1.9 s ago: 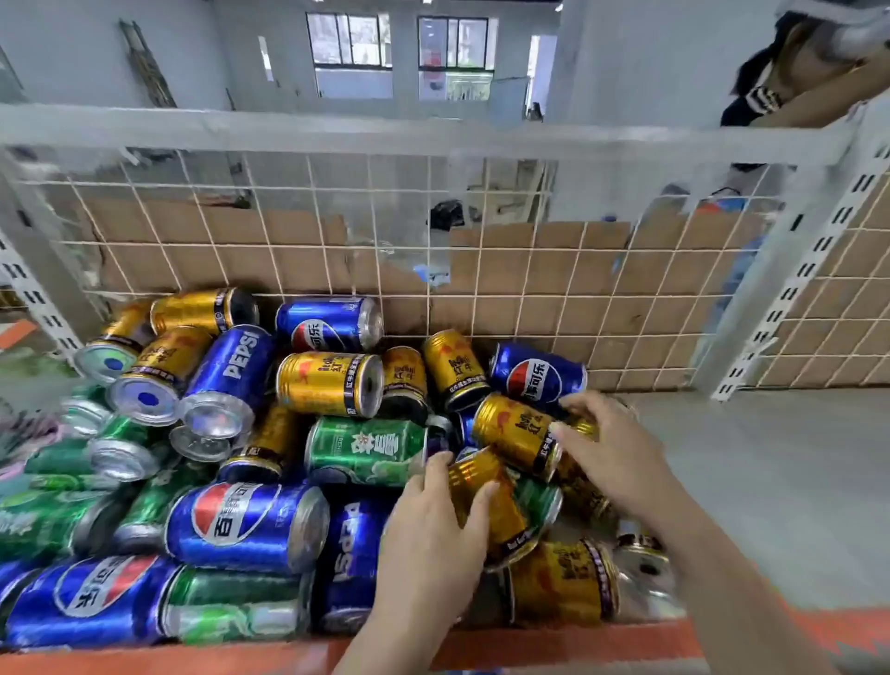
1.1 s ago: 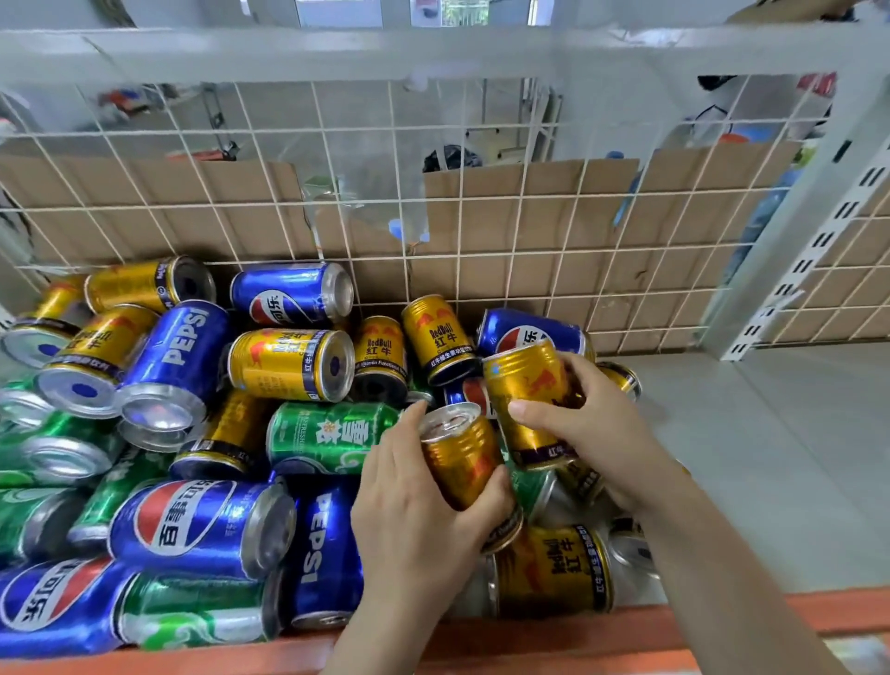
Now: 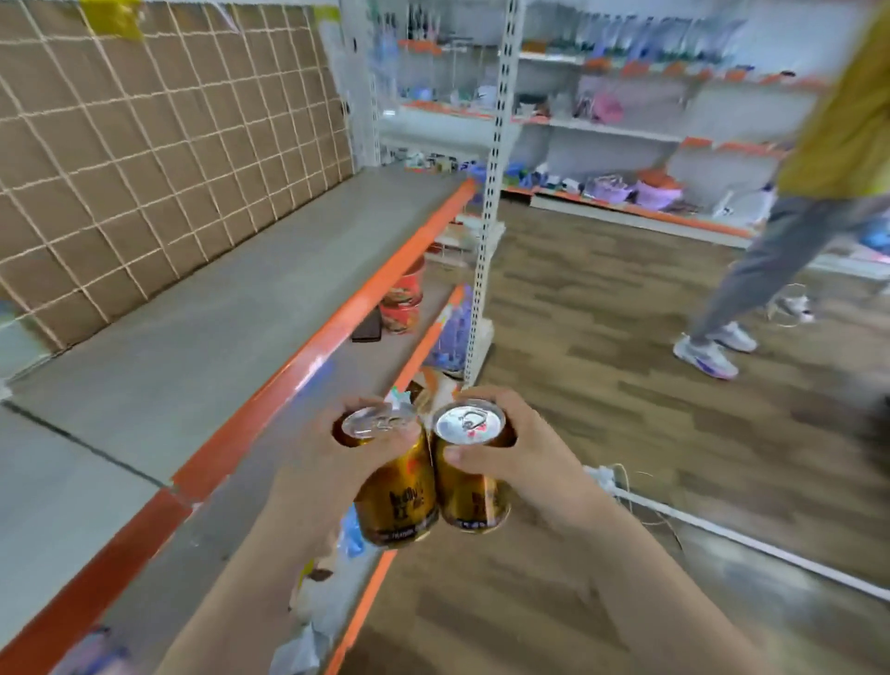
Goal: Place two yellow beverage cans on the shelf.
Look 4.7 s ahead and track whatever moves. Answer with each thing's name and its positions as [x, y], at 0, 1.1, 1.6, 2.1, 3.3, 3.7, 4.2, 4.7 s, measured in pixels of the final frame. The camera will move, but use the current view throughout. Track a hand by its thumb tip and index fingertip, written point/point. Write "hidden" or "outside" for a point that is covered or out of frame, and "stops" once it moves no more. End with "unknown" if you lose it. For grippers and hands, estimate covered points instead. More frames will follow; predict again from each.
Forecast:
yellow Red Bull can: [389, 473] [435, 198] [391, 176] [361, 162] [353, 163] stops
yellow Red Bull can: [471, 463] [475, 184] [429, 158] [383, 151] [370, 148] stops
left hand: [420, 435]/[403, 408] [457, 174]/[421, 156] [405, 154]/[385, 152] [376, 145]/[343, 133] [364, 148]/[339, 147] [365, 150]/[334, 139] [361, 199]/[325, 187] [324, 276]/[292, 285]
right hand: [439, 461]/[456, 406] [463, 188]/[460, 171] [417, 156]/[409, 146] [377, 153]/[368, 140] [368, 146]/[368, 134] [374, 162]/[374, 135] [374, 193]/[366, 185] [331, 239]/[314, 241]

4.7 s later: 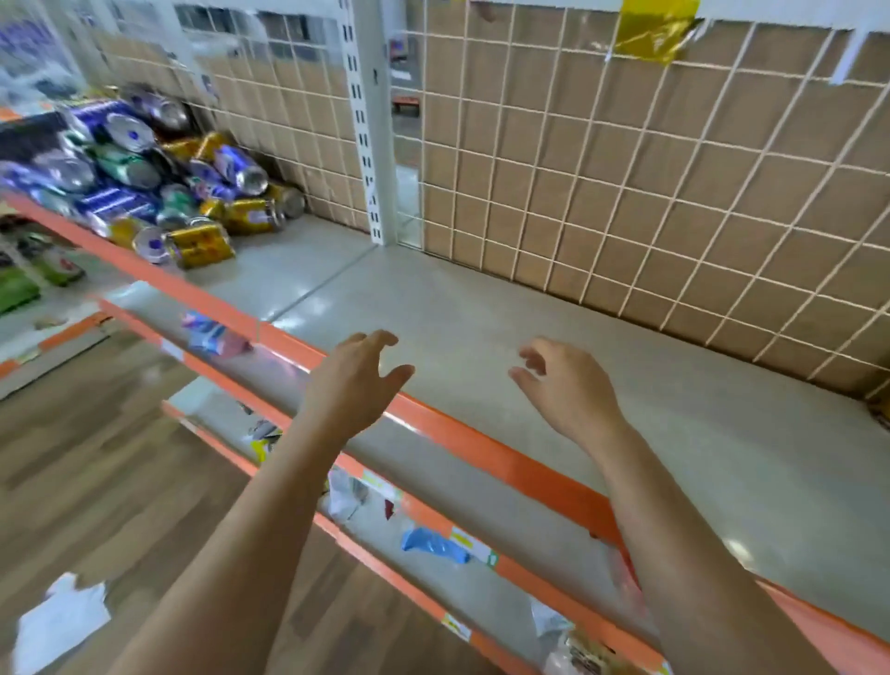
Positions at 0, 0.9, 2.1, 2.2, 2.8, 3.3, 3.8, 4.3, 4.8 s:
yellow Red Bull can: [140, 238] [140, 238] [131, 231] [135, 233] [133, 223] [123, 208] [147, 238] [247, 382] [489, 449]
yellow Red Bull can: [199, 244] [199, 244] [217, 256] [215, 255] [178, 237] [171, 224] [167, 271] [241, 443] [524, 538]
left hand: [410, 361]/[393, 334] [91, 327]/[80, 310] [133, 235]/[154, 211] [136, 237]/[162, 213] [124, 235]/[154, 214] [129, 217]/[166, 190] [138, 236]/[202, 228] [249, 396]/[289, 382] [499, 482]/[565, 449]
right hand: [511, 365]/[519, 350] [211, 281]/[217, 268] [217, 223]/[231, 234] [218, 223]/[224, 237] [156, 222]/[195, 235] [148, 213]/[202, 206] [164, 241]/[209, 252] [249, 389]/[311, 418] [548, 483]/[597, 508]

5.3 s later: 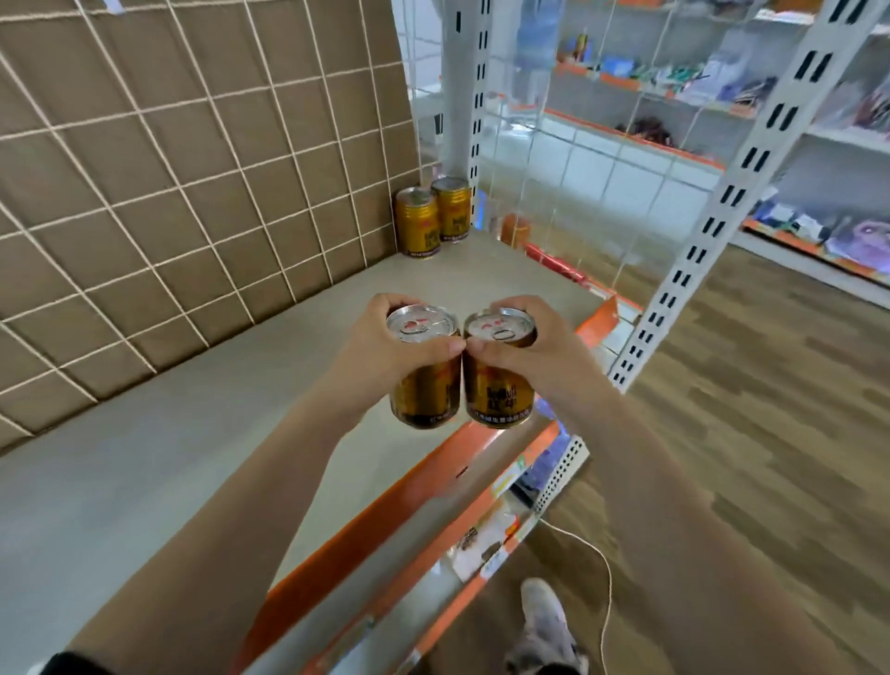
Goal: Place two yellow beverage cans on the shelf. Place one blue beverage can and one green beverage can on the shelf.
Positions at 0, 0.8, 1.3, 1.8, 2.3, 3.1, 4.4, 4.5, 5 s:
yellow Red Bull can: [424, 366] [455, 237] [451, 237] [449, 237] stops
yellow Red Bull can: [499, 366] [500, 222] [491, 220] [487, 216] [486, 215] [481, 224] stops
left hand: [475, 350]/[430, 305] [483, 209]/[431, 214] [471, 228]/[425, 217] [458, 228]/[415, 224] [455, 227]/[418, 220] [398, 356]/[345, 342] unknown
right hand: [462, 342]/[488, 310] [476, 222]/[477, 195] [474, 220]/[482, 193] [471, 214]/[478, 188] [475, 216]/[481, 190] [466, 303]/[452, 272] unknown

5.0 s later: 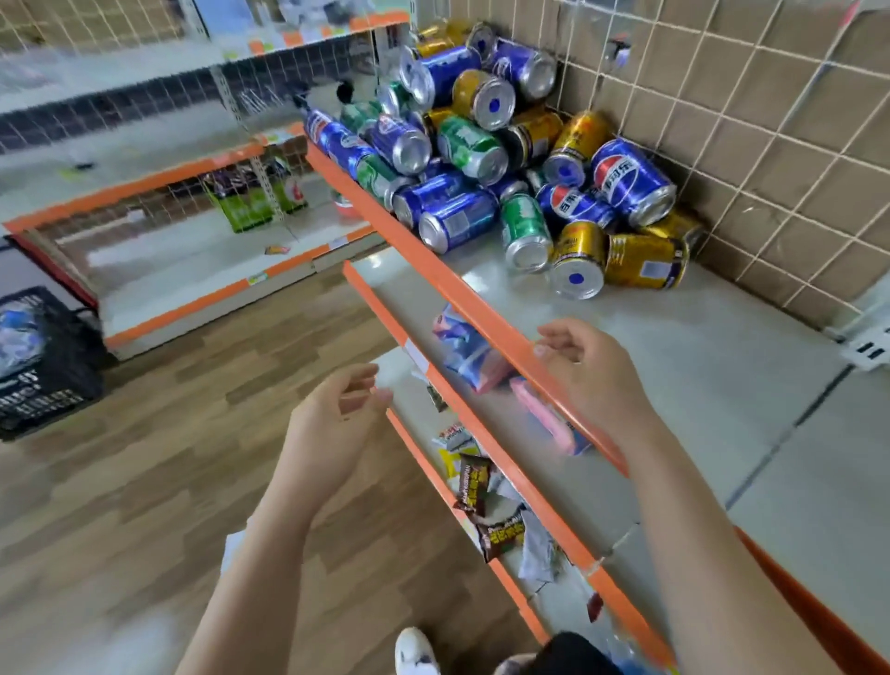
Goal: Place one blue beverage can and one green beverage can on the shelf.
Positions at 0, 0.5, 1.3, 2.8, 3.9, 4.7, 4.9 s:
blue Pepsi can: [459, 220] [459, 220] [473, 208] [483, 213] outside hidden hidden
green Sprite can: [524, 230] [524, 230] [515, 225] [540, 248] outside hidden hidden
left hand: [383, 385]/[379, 362] [402, 249]/[403, 233] [474, 247]/[470, 200] [500, 211]/[521, 196] outside unknown
right hand: [539, 347]/[536, 331] [509, 230]/[511, 217] [491, 225]/[530, 190] [526, 206]/[568, 208] outside unknown

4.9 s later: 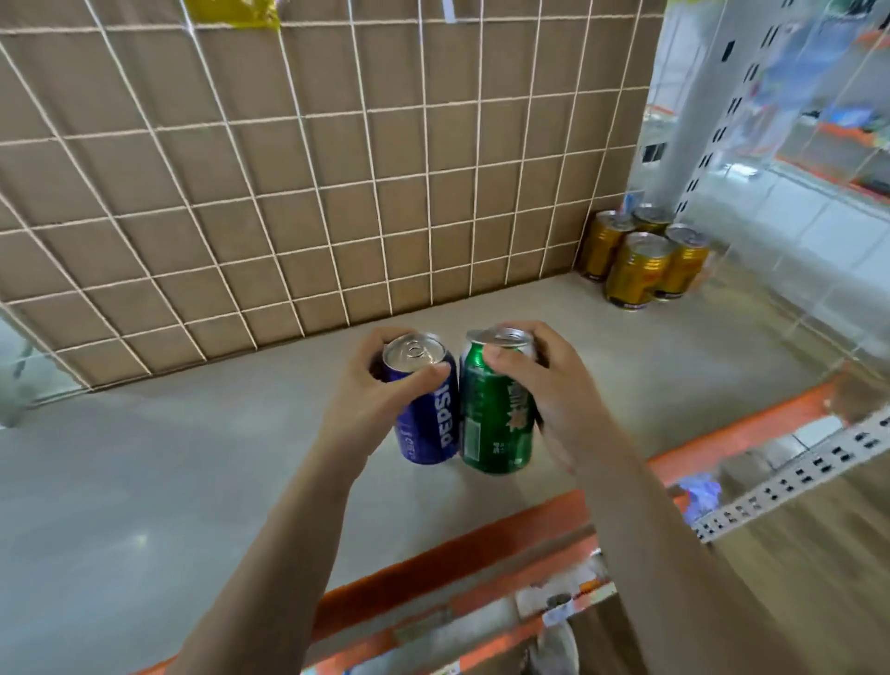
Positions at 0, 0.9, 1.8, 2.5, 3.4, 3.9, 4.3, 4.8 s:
blue Pepsi can: [421, 398] [548, 255] [548, 254] [545, 255] [521, 262] [514, 264] stops
green Sprite can: [498, 401] [587, 347] [589, 348] [594, 345] [581, 353] [573, 356] [513, 354] [343, 357]
left hand: [448, 371]/[422, 338] [569, 238]/[535, 219] [573, 236]/[511, 225] [557, 250]/[524, 225] [523, 256]/[499, 223] [518, 259]/[487, 226] [437, 279]/[415, 264] [238, 339]/[215, 315]
right hand: [478, 353]/[487, 332] [614, 290]/[610, 262] [616, 300]/[617, 265] [639, 296]/[618, 265] [629, 310]/[605, 275] [632, 307]/[591, 279] [530, 326]/[530, 280] [308, 338]/[312, 296]

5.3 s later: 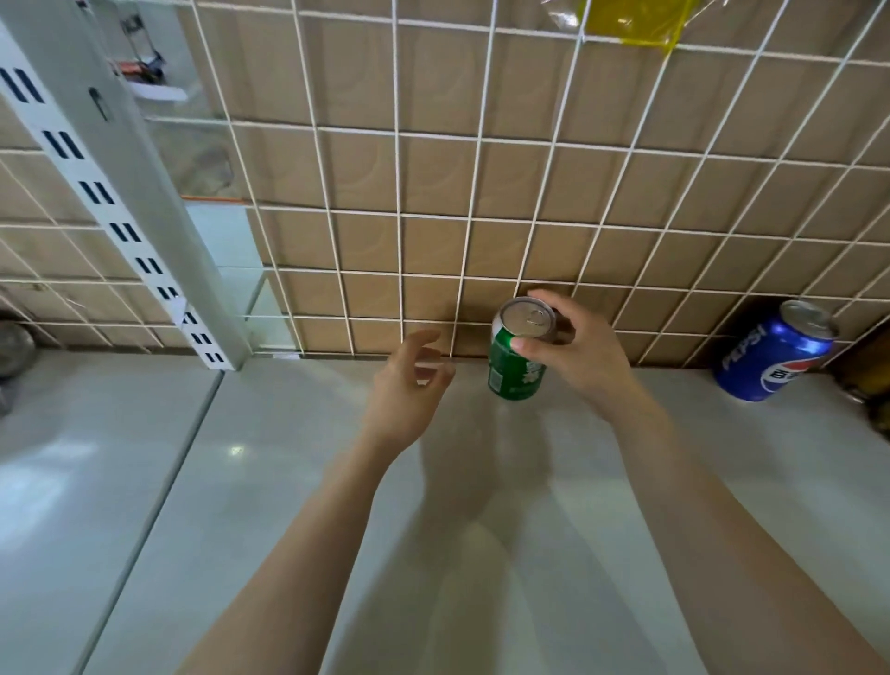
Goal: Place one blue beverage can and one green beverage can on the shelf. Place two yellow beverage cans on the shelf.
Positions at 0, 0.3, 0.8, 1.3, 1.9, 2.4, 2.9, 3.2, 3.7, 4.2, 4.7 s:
green Sprite can: [520, 349] [532, 343] [523, 342] [509, 339] [505, 339] [505, 339] hidden hidden hidden hidden hidden
left hand: [450, 362]/[439, 332] [457, 360]/[448, 333] [470, 374]/[458, 347] [467, 402]/[450, 371] [378, 534]/[355, 487] outside outside outside outside outside outside
right hand: [510, 340]/[521, 296] [525, 331]/[538, 298] [517, 331]/[537, 301] [502, 330]/[531, 296] [462, 520]/[477, 460] outside outside outside outside outside outside

